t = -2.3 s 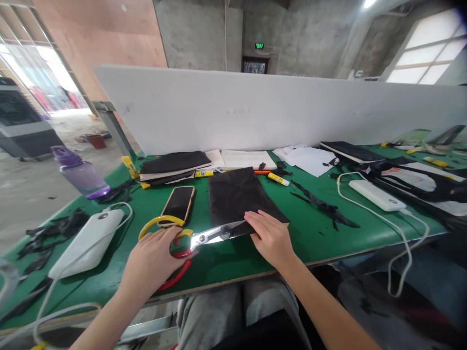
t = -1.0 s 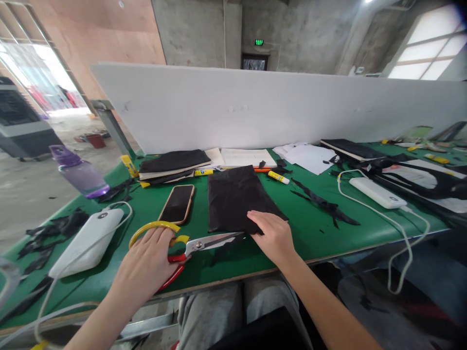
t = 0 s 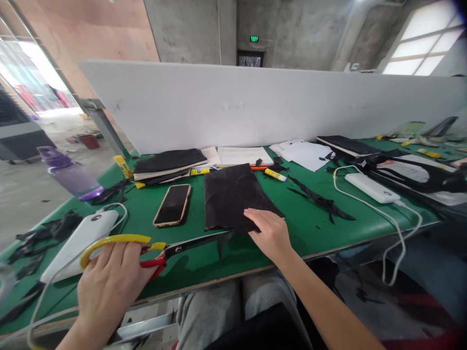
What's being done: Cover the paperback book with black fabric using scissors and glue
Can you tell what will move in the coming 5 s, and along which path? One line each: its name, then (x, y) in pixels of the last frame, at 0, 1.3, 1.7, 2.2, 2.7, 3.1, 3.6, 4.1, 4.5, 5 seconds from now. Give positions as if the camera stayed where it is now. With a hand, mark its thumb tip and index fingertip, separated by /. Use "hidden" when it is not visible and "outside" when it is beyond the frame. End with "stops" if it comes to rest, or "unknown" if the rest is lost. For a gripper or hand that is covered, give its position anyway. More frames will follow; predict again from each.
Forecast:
scissors with yellow and red handles: (163, 253) (188, 241) (191, 241) (192, 240) (191, 242) (192, 242) (190, 242) (190, 243) (190, 243) (189, 247)
left hand: (153, 250)/(142, 253) (178, 240)/(173, 234) (181, 239)/(177, 231) (181, 241)/(179, 232) (182, 242)/(179, 236) (181, 251)/(181, 233) (175, 248)/(177, 235) (173, 249)/(176, 240) (181, 251)/(178, 237) (177, 252)/(174, 240)

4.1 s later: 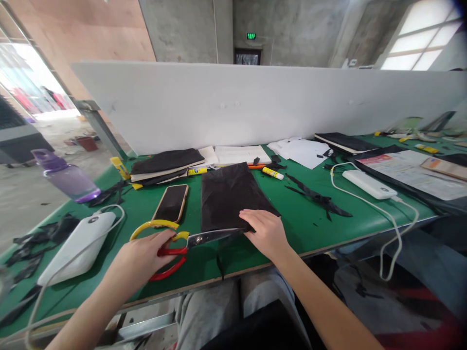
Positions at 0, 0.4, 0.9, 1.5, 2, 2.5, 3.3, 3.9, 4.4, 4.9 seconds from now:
scissors with yellow and red handles: (187, 243) (187, 243) (186, 247) (168, 256) (167, 254) (171, 261) (150, 248) (152, 246) (154, 244) (159, 244)
book wrapped in black fabric: (231, 196) (231, 197) (232, 196) (233, 196) (234, 191) (231, 185) (234, 187) stops
left hand: (170, 250)/(173, 240) (178, 251)/(174, 237) (173, 252)/(171, 240) (154, 261)/(147, 250) (155, 264)/(150, 249) (156, 276)/(146, 266) (128, 260)/(125, 253) unknown
right hand: (253, 226)/(239, 217) (254, 227)/(239, 217) (253, 227)/(239, 218) (253, 226)/(240, 217) (259, 217)/(244, 205) (260, 208)/(246, 198) (263, 212)/(248, 201) stops

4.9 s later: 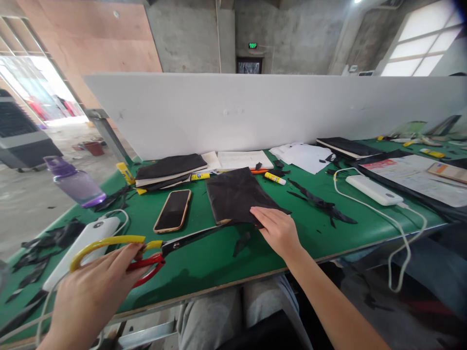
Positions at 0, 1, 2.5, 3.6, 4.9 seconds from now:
scissors with yellow and red handles: (162, 251) (163, 258) hidden (155, 242) (159, 251)
left hand: (135, 258)/(136, 250) (150, 267)/(140, 260) unknown

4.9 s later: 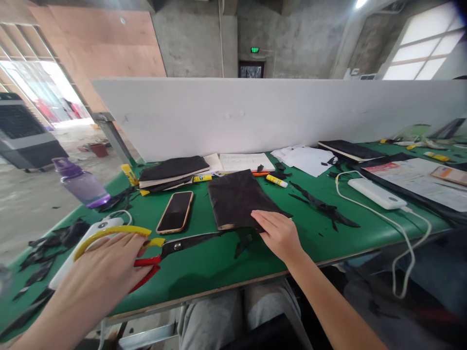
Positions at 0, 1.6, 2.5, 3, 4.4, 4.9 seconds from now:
scissors with yellow and red handles: (162, 252) hidden (167, 256) (171, 251) (179, 252) (171, 269)

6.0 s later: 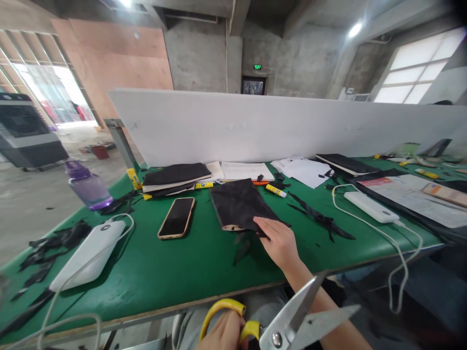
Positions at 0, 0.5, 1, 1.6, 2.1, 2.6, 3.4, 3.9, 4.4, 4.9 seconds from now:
scissors with yellow and red handles: hidden hidden (207, 270) (208, 262) (207, 258) (209, 258) hidden hidden (218, 273) (220, 268)
right hand: (267, 232)/(253, 220) (268, 226)/(259, 214) (271, 226)/(261, 214) stops

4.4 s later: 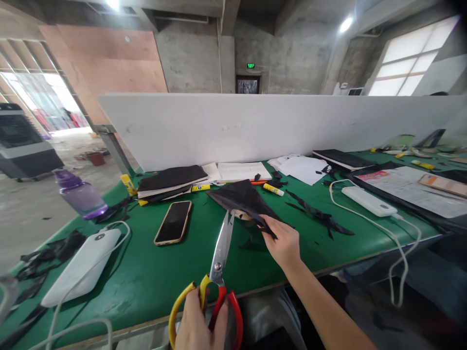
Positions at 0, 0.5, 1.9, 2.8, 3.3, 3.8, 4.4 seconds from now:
scissors with yellow and red handles: (216, 279) (218, 274) (223, 284) (223, 257) (224, 257) (223, 258) (221, 262)
left hand: (216, 298)/(206, 294) (219, 293)/(209, 287) (231, 299)/(218, 296) (228, 274)/(212, 262) (228, 273)/(213, 263) (227, 275)/(216, 269) (224, 280)/(214, 275)

